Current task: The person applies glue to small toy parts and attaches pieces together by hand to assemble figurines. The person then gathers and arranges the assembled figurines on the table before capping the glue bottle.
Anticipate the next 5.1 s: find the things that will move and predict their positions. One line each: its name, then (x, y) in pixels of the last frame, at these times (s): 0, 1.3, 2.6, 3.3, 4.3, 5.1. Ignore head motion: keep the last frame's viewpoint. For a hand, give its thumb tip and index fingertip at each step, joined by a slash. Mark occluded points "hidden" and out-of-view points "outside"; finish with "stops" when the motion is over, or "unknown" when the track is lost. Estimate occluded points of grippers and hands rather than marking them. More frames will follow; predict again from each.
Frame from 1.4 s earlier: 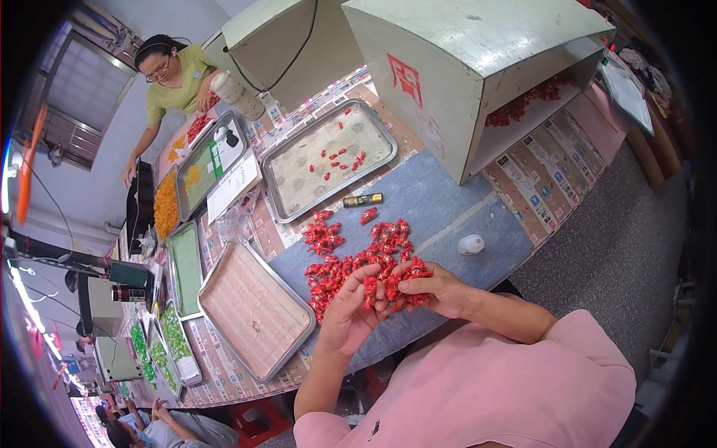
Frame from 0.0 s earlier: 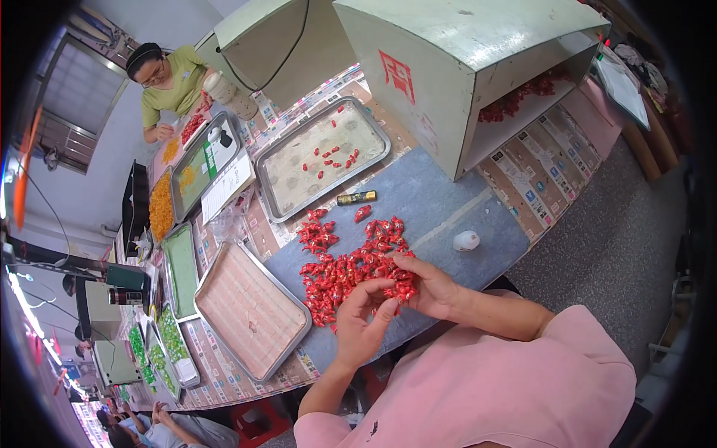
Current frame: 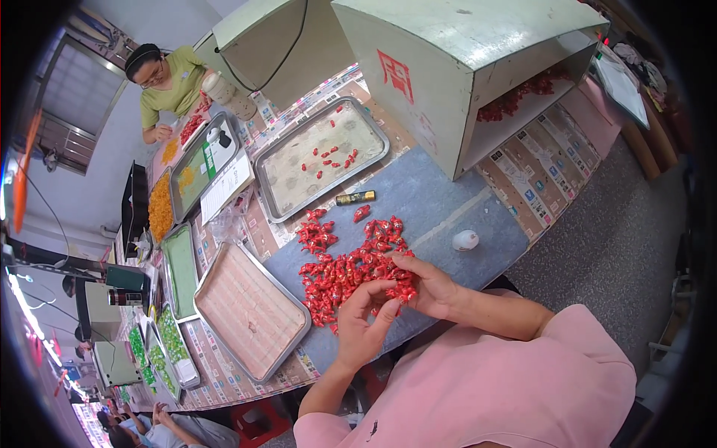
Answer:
left hand: (396, 302)/(393, 284) (326, 248)/(325, 228) (324, 241)/(330, 224) (388, 292)/(404, 264) (330, 243)/(328, 221) (317, 224)/(318, 206)

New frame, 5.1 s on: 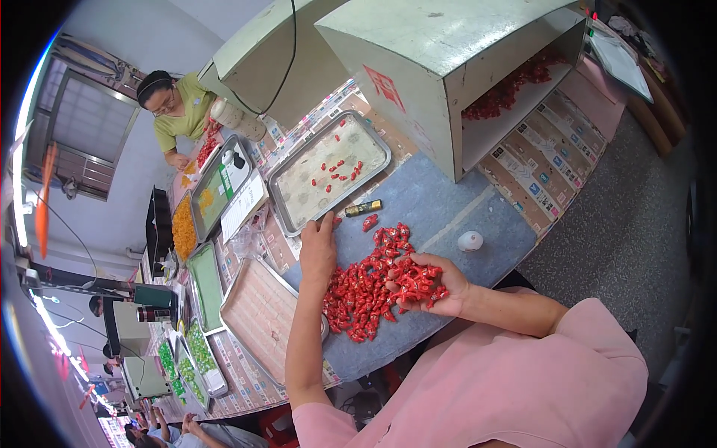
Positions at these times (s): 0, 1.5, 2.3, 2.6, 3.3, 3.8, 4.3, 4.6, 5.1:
handful of red toy figurines: (419, 282) (348, 264) (273, 279) (264, 276) (200, 247) (194, 215) (198, 213) (214, 192) (208, 190)
left hand: (331, 235)/(330, 219) (316, 249)/(332, 229) (271, 266)/(274, 240) (262, 264)/(260, 244) (201, 243)/(200, 228) (191, 221)/(192, 208) (196, 223)/(197, 213) (210, 199)/(211, 190) (211, 191)/(216, 195)
right hand: (415, 255)/(397, 262) (333, 242)/(326, 239) (269, 268)/(261, 246) (269, 255)/(261, 241) (386, 352)/(372, 346) (538, 303)/(526, 304) (303, 216)/(296, 221) (225, 174)/(219, 172) (231, 179)/(225, 179)

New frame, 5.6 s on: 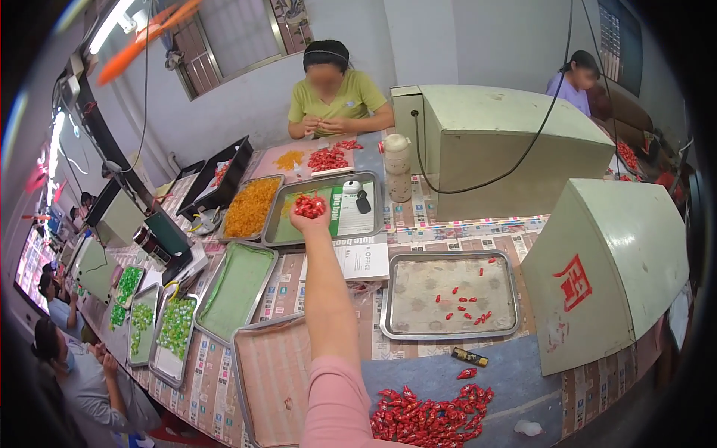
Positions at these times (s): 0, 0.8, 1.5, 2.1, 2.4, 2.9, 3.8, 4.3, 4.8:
handful of red toy figurines: (309, 207) (248, 263) (252, 282) stops
left hand: (287, 209)/(294, 203) (218, 262)/(228, 256) (208, 262)/(217, 264) (311, 300)/(305, 281) unknown
right hand: (321, 199)/(314, 194) (268, 279)/(265, 269) outside outside outside outside outside outside (515, 445)/(513, 436)

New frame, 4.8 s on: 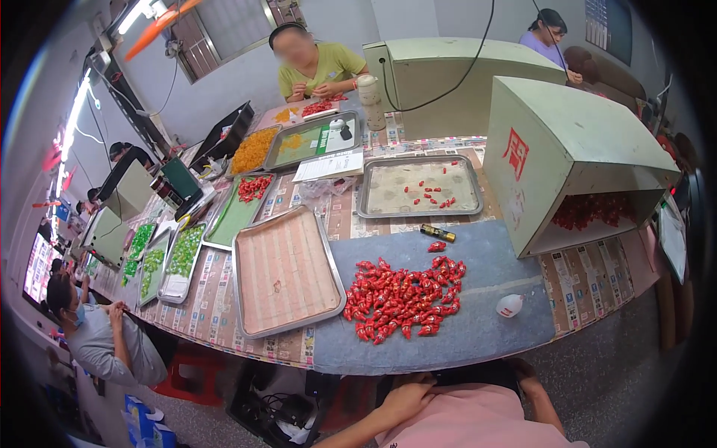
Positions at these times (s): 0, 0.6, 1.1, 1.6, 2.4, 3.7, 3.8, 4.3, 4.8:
left hand: (436, 399)/(439, 384) (437, 388)/(436, 374) (422, 409)/(430, 394) (320, 443)/(357, 430) (451, 380)/(454, 386) (458, 350)/(455, 343) (454, 346)/(451, 337) (444, 360)/(448, 355) (442, 350)/(442, 339)
right hand: (513, 374)/(509, 363) (497, 347)/(489, 347) (471, 362)/(463, 367) (451, 367)/(445, 377) (441, 353)/(439, 362) (496, 393)/(495, 388) (489, 397)/(488, 392) (481, 411)/(478, 403) (479, 418)/(476, 410)

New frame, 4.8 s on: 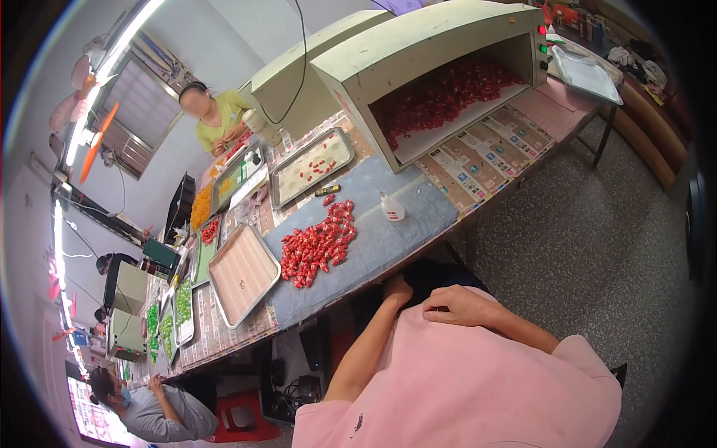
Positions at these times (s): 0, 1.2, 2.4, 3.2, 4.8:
left hand: (403, 286)/(401, 277) (406, 277)/(404, 270) (406, 279)/(403, 269) (410, 286)/(410, 284) (398, 325)/(405, 312)

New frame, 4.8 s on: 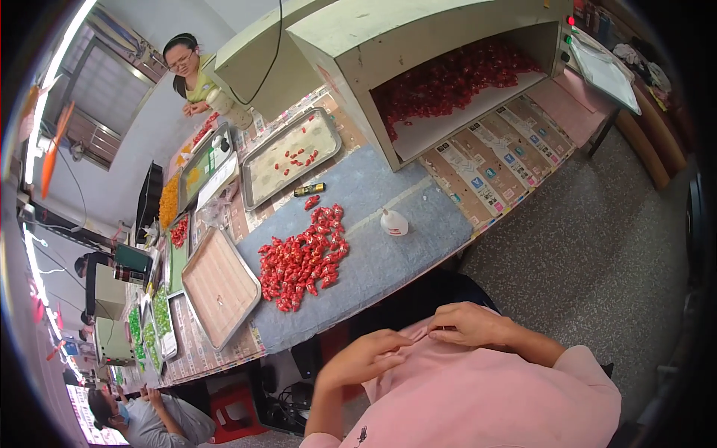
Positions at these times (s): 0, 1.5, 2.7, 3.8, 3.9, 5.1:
left hand: (401, 353)/(408, 337) (262, 398)/(262, 399) (331, 234)/(327, 210) (316, 223)/(315, 210) (309, 234)/(308, 222) (332, 303)/(325, 290)
right hand: (435, 338)/(433, 332) (410, 347)/(410, 342) (417, 337)/(417, 333) (419, 336)/(418, 332) (419, 335)/(419, 332) (408, 233)/(407, 202)

